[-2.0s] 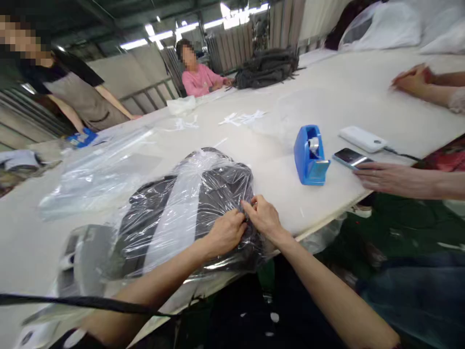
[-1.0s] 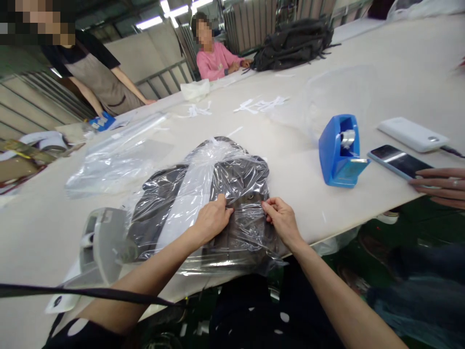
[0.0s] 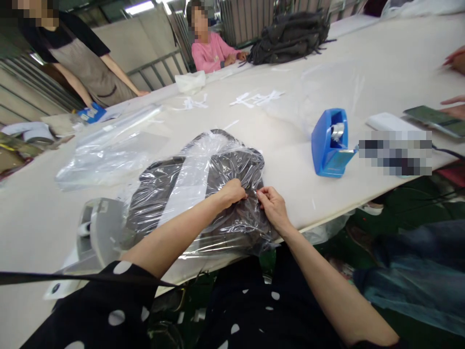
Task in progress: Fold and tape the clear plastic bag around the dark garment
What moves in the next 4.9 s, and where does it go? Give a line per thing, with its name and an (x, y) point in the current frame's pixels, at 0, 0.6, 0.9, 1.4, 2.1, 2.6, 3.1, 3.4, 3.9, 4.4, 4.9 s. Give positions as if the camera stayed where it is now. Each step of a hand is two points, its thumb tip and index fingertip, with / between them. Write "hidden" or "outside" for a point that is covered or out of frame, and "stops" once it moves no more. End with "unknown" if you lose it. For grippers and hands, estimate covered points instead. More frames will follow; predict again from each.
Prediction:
dark garment in clear plastic bag: (198, 197) (202, 195) (204, 190) (204, 189) (196, 194) (198, 195) (202, 191) (204, 191) (204, 192) (205, 194) (207, 194)
left hand: (248, 197)/(245, 197) (251, 177)/(247, 175) (254, 181)/(250, 182) (250, 192)/(257, 186) (252, 196)/(257, 198) (258, 208)/(255, 209) (256, 202)/(254, 207) (257, 200)/(257, 207) (256, 201)/(257, 207) (256, 201)/(251, 212) (259, 208)/(251, 210)
right hand: (259, 192)/(258, 195) (253, 200)/(247, 195) (264, 191)/(257, 199) (263, 204)/(261, 208) (271, 200)/(268, 203) (271, 204)/(268, 204) (268, 204)/(261, 205) (262, 206)/(263, 212) (262, 207)/(265, 207) (264, 207)/(265, 204) (260, 207)/(261, 199)

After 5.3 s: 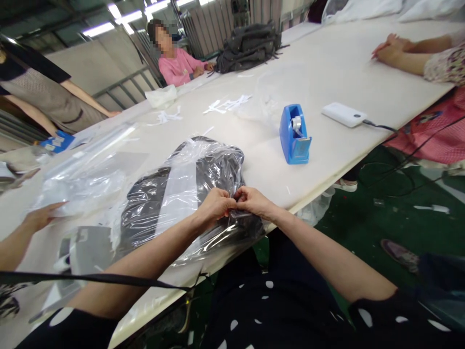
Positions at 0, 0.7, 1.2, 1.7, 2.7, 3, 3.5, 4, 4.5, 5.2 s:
dark garment in clear plastic bag: (186, 201) (187, 201) (186, 205) (190, 205) (189, 206) (190, 205) (189, 205) (188, 206) (186, 207) (188, 210)
left hand: (236, 205)/(229, 206) (233, 210)/(235, 211) (252, 201)/(244, 207) (248, 205)/(251, 197) (254, 206)/(248, 204) (254, 210)/(254, 209) (249, 225)/(263, 215) (255, 225)/(265, 217) (252, 224)/(264, 214) (251, 212)/(261, 202)
right hand: (232, 208)/(236, 200) (243, 186)/(246, 192) (255, 196)/(254, 197) (255, 217)/(258, 222) (260, 221)/(265, 225) (262, 223)/(268, 222) (262, 221)/(267, 217) (261, 221)/(268, 223) (261, 216)/(262, 222) (261, 224)/(263, 226)

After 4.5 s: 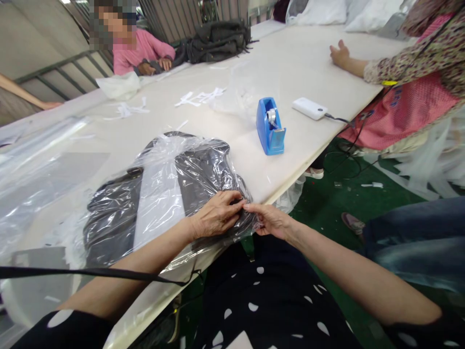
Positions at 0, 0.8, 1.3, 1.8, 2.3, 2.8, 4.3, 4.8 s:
dark garment in clear plastic bag: (166, 207) (169, 211) (166, 213) (174, 211) (173, 205) (176, 200) (166, 188) (165, 185)
piece of clear tape: hidden hidden hidden hidden hidden hidden (276, 125) (278, 147)
left hand: (238, 216)/(248, 205) (236, 204)/(244, 193) (247, 212)/(252, 211) (245, 216)/(246, 211) (249, 215)/(253, 213) (246, 215)/(253, 216) (252, 185)/(253, 185) (253, 184)/(254, 184)

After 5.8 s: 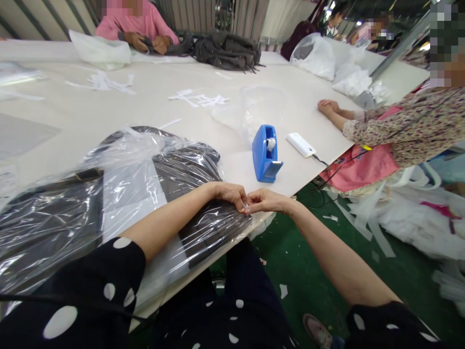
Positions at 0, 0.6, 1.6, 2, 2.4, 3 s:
dark garment in clear plastic bag: (131, 204) (134, 205) (145, 204) (141, 208) (141, 212) (142, 230)
left hand: (243, 213)/(244, 213) (244, 212)/(245, 213) (245, 216)/(246, 200) (243, 216)/(245, 200) (241, 214)/(246, 203) (240, 225)/(246, 215)
right hand: (246, 212)/(256, 209) (243, 213)/(252, 208) (245, 214)/(240, 208) (236, 217)/(232, 209) (233, 222)/(234, 217) (237, 237)/(240, 237)

